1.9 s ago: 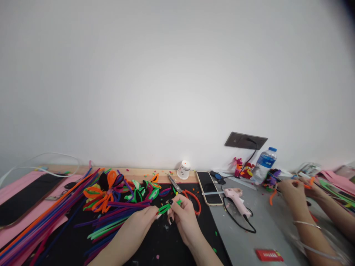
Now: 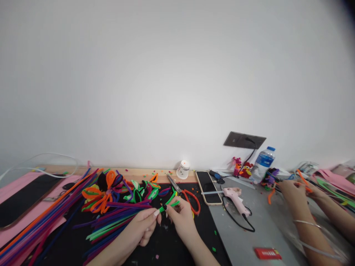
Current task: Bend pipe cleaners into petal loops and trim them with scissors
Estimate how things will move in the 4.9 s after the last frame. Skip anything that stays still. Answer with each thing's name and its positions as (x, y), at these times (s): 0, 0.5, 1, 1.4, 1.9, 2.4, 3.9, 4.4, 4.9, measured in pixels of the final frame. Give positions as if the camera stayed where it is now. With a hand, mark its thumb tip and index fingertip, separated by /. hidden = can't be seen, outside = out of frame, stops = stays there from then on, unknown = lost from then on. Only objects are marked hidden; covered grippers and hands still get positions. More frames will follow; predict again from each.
green and red pipe cleaner bunch: (163, 209) (163, 210) (163, 210) (163, 212) (163, 212) (162, 214) (160, 218) (159, 220) (160, 224)
left hand: (160, 208)/(158, 222) (159, 210)/(158, 223) (159, 208)/(156, 221) (159, 210)/(154, 222) (157, 212)/(156, 223) (157, 218)/(154, 226) (156, 221)/(151, 227) (157, 222)/(151, 228) (160, 224)/(153, 232)
right hand: (165, 205)/(169, 211) (166, 205)/(170, 211) (166, 207)/(169, 215) (164, 212)/(164, 212) (162, 213)/(161, 221) (160, 216)/(160, 222) (159, 217)/(160, 224) (159, 220)/(162, 227) (158, 220)/(167, 227)

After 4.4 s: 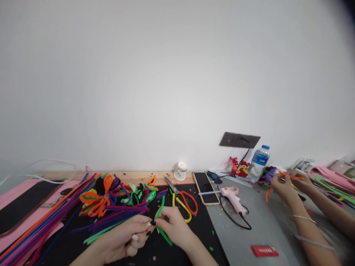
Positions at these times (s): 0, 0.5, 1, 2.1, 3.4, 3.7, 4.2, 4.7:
green and red pipe cleaner bunch: (155, 221) (156, 224) (159, 221) (157, 212) (161, 206) (161, 205) (155, 196) (153, 198)
left hand: (153, 222)/(147, 229) (155, 224)/(149, 233) (157, 222)/(156, 236) (155, 213)/(156, 225) (162, 206)/(161, 219) (160, 207)/(161, 220) (156, 200)/(158, 206) (155, 201)/(156, 201)
right hand: (155, 221)/(158, 228) (154, 221)/(163, 228) (158, 217)/(162, 226) (161, 215)/(156, 213) (160, 205)/(167, 209) (161, 206)/(165, 210) (166, 194)/(164, 196) (156, 204)/(161, 210)

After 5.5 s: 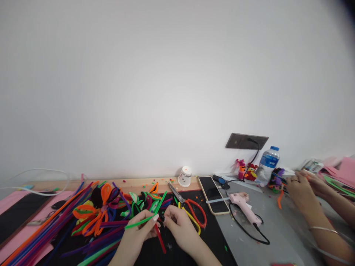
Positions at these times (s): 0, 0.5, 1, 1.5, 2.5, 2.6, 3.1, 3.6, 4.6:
green and red pipe cleaner bunch: (154, 217) (154, 216) (156, 216) (156, 219) (154, 213) (155, 212) (156, 217) (158, 228) (163, 235)
left hand: (161, 216)/(156, 224) (161, 216)/(155, 225) (160, 213)/(158, 218) (161, 217)/(156, 227) (157, 212)/(158, 208) (156, 214)/(158, 208) (155, 210)/(159, 215) (165, 222)/(164, 220) (169, 231)/(162, 238)
right hand: (164, 219)/(168, 224) (163, 221)/(166, 226) (165, 218)/(171, 226) (164, 216)/(171, 225) (165, 219)/(167, 224) (166, 216)/(169, 222) (164, 217)/(170, 222) (168, 214)/(173, 218) (170, 208)/(172, 217)

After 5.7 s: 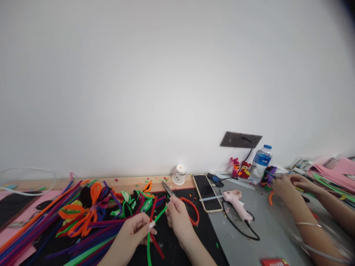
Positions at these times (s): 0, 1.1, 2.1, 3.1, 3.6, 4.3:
green and red pipe cleaner bunch: (151, 225) (134, 211) (145, 216) (152, 227) (149, 223) (144, 216)
left hand: (155, 221)/(150, 230) (138, 206)/(133, 220) (148, 212)/(146, 227) (155, 223)/(151, 235) (152, 218)/(147, 231) (149, 212)/(145, 222)
right hand: (166, 200)/(170, 209) (153, 222)/(149, 235) (166, 201)/(168, 210) (163, 206)/(164, 208) (166, 202)/(170, 210) (167, 199)/(167, 201)

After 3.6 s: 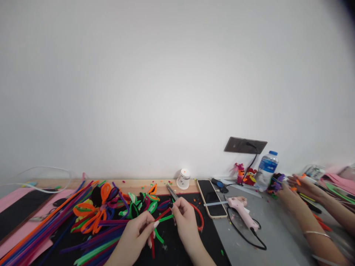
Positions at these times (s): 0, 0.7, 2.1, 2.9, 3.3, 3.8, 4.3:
green and red pipe cleaner bunch: (155, 224) (151, 217) (154, 216) (155, 225) (159, 227) (161, 234) (163, 238)
left hand: (158, 220)/(153, 232) (156, 214)/(151, 224) (156, 218)/(152, 224) (160, 220)/(159, 228) (165, 233)/(166, 241) (167, 241)/(166, 254) (168, 247)/(164, 262)
right hand: (171, 205)/(175, 212) (172, 201)/(171, 203) (167, 208)/(168, 209) (164, 210)/(166, 219) (160, 219)/(166, 226) (159, 229)/(165, 227) (161, 228)/(166, 230)

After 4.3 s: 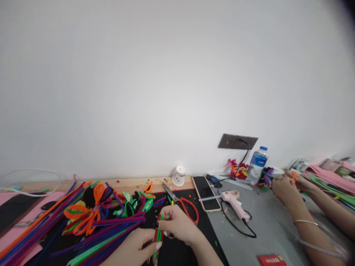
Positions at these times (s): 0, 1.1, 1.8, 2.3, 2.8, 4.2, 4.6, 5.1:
green and red pipe cleaner bunch: (159, 233) (157, 230) (154, 222) (154, 221) (154, 222) (154, 222) (154, 225) (155, 226)
left hand: (164, 242)/(161, 256) (163, 231)/(158, 253) (159, 223)/(157, 239) (160, 223)/(157, 238) (160, 222)/(157, 238) (159, 223)/(155, 240) (160, 227)/(156, 246) (161, 225)/(156, 247)
right hand: (157, 225)/(162, 226) (156, 225)/(159, 223) (168, 203)/(177, 207) (166, 207)/(169, 203) (165, 209)/(171, 204) (168, 203)/(172, 194) (155, 216)/(159, 217) (156, 217)/(160, 217)

